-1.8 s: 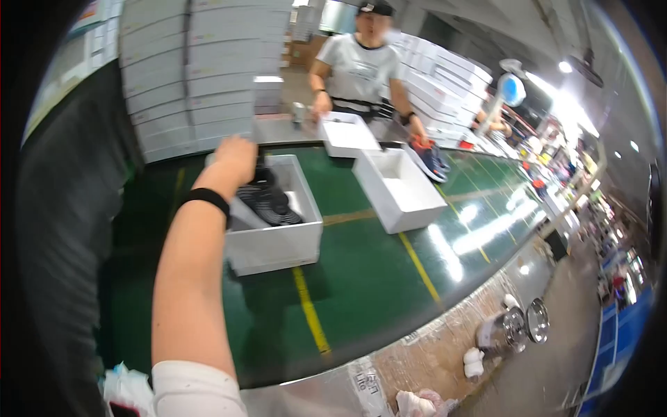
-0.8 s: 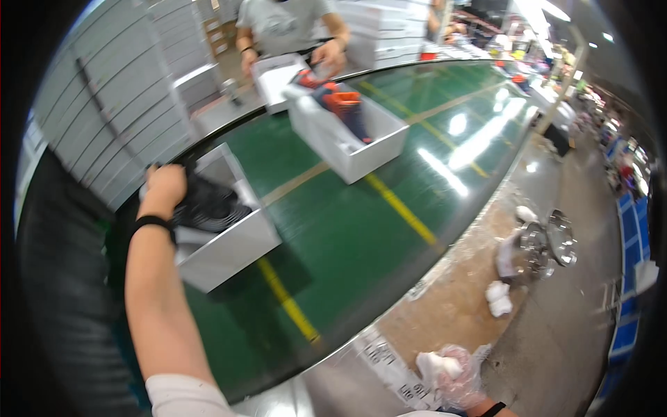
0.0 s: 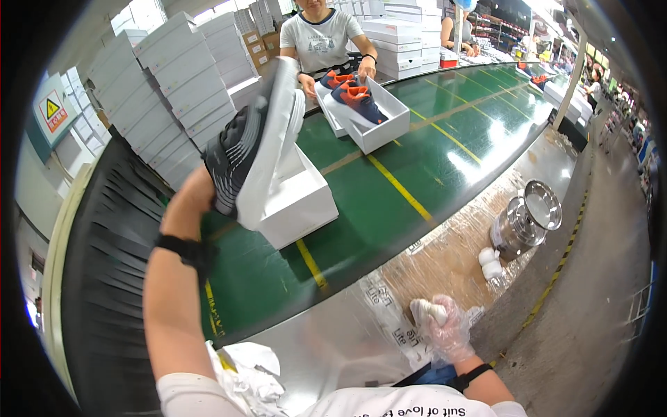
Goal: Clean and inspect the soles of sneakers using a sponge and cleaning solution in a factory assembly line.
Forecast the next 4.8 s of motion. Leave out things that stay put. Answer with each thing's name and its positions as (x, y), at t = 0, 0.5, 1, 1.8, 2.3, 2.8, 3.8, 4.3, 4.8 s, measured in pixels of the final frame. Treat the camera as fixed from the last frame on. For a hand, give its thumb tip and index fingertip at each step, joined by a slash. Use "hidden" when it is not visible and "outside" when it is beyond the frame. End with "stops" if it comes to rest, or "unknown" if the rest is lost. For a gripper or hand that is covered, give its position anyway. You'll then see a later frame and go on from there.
pair of black sneakers with white soles: (255, 146) (392, 302) (374, 318) (382, 309) (398, 333) hidden hidden hidden hidden
white cloth cleaning pad: (428, 314) (491, 315) (446, 274) (426, 359) (390, 299) (368, 330) (364, 327) (369, 358) (360, 334)
left hand: (231, 160)/(244, 162) (363, 296)/(389, 297) (336, 308)/(358, 301) (345, 303)/(364, 296) (368, 314)/(390, 306) unknown
right hand: (429, 317)/(438, 302) (497, 316)/(501, 303) (441, 281)/(439, 270) (423, 368)/(425, 357) (395, 324)/(383, 312) (396, 366)/(364, 343) (396, 370)/(368, 365) (395, 372)/(367, 363) (391, 361)/(366, 353)

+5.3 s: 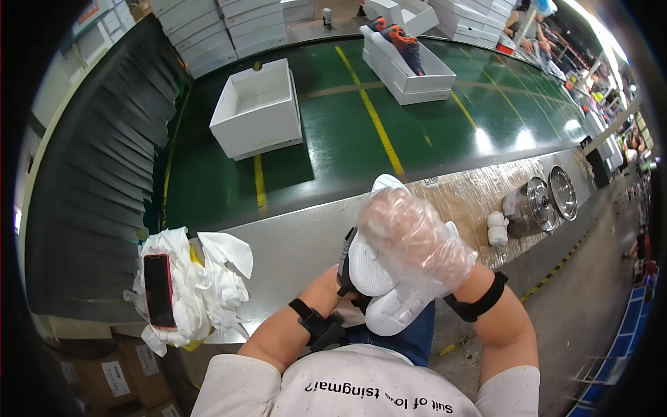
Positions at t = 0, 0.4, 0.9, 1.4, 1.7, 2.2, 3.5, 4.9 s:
pair of black sneakers with white soles: hidden (404, 225) (412, 274) (420, 252) (413, 239) (284, 134) (203, 87) (174, 93)
white cloth cleaning pad: (375, 217) (347, 273) (351, 230) (408, 200) (490, 205) (454, 243) (429, 234) (422, 234)
right hand: (382, 248)/(369, 226) (378, 294)/(352, 275) (377, 209)/(371, 188) (394, 203)/(393, 197) (505, 223)/(492, 202) (472, 239)/(469, 225) (436, 229)/(439, 218) (428, 232)/(431, 222)

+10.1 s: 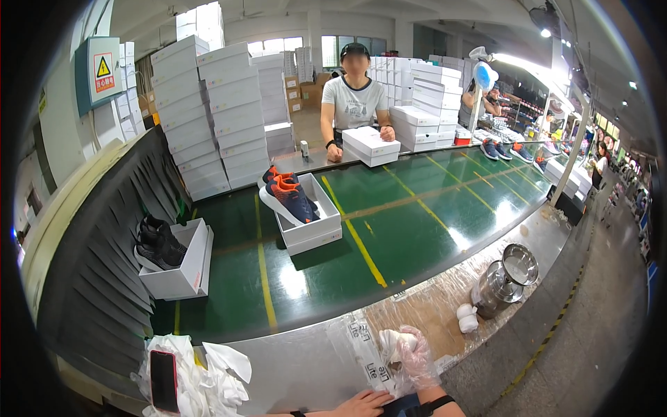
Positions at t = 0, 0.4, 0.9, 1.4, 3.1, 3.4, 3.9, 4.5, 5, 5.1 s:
open white shoebox: (307, 219) (307, 219) (307, 219) (307, 219) (345, 241) (353, 249) (351, 256) (325, 252) (310, 253) (306, 252)
left hand: outside/(381, 406) outside/(382, 408) (373, 408)/(386, 392) (330, 288)/(330, 257) (318, 282)/(309, 258) (318, 287)/(309, 259) (317, 295)/(305, 255) (312, 301)/(302, 260) stops

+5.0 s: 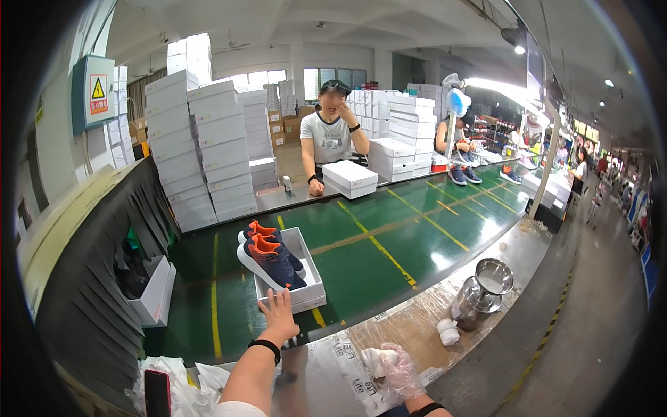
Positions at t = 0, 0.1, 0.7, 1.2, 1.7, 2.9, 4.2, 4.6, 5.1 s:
open white shoebox: (288, 276) (286, 276) (283, 278) (279, 279) (275, 283) (278, 283) (287, 282) (287, 280) (317, 271)
white cloth cleaning pad: (377, 361) (377, 361) (379, 362) (379, 361) (380, 364) (379, 365) (398, 352) (403, 287) (258, 305)
left hand: (296, 328)/(283, 290) (296, 328)/(283, 291) (294, 327)/(279, 293) (290, 325)/(274, 293) (287, 326)/(273, 297) (319, 310)/(311, 294) (285, 318)/(282, 301) (289, 313)/(285, 304) (314, 306)/(309, 300)
right hand: (382, 358)/(384, 350) (381, 359)/(383, 350) (383, 359)/(385, 349) (383, 358)/(385, 349) (383, 360)/(386, 351) (386, 362)/(387, 352) (411, 345)/(412, 336) (421, 282)/(423, 255) (262, 301)/(263, 264)

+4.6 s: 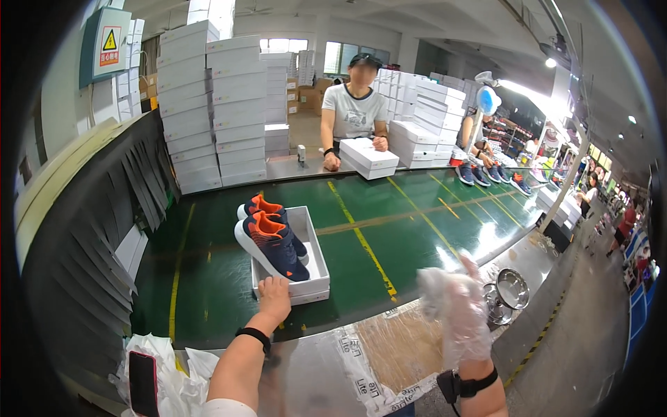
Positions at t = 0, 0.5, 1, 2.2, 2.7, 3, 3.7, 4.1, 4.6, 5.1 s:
pair of navy and orange sneakers: (271, 238) (271, 238) (271, 238) (323, 240) (324, 240) (335, 211) (373, 351) (376, 362) (382, 362) (366, 361)
open white shoebox: (290, 260) (323, 251) (319, 257) (323, 263) stops
white cloth cleaning pad: (434, 292) (262, 295) (403, 335) (398, 352) (398, 350) (394, 349) (422, 365) (428, 375) (448, 373) (426, 351)
left hand: (288, 297)/(285, 286) (317, 292)/(312, 285) (322, 288)/(324, 281) (290, 243)/(298, 227) (290, 247)/(290, 219) (303, 234)/(306, 205) (355, 385)/(336, 365) (363, 388)/(337, 372) (326, 341)/(344, 348) (316, 345)/(337, 350)
right hand: (458, 291)/(457, 259) (267, 291)/(272, 245) (415, 326)/(416, 316) (406, 352)/(407, 341) (404, 349)/(401, 339) (400, 349)/(399, 338) (430, 368)/(432, 359) (438, 370)/(433, 365) (455, 371)/(459, 361) (420, 363)/(420, 354)

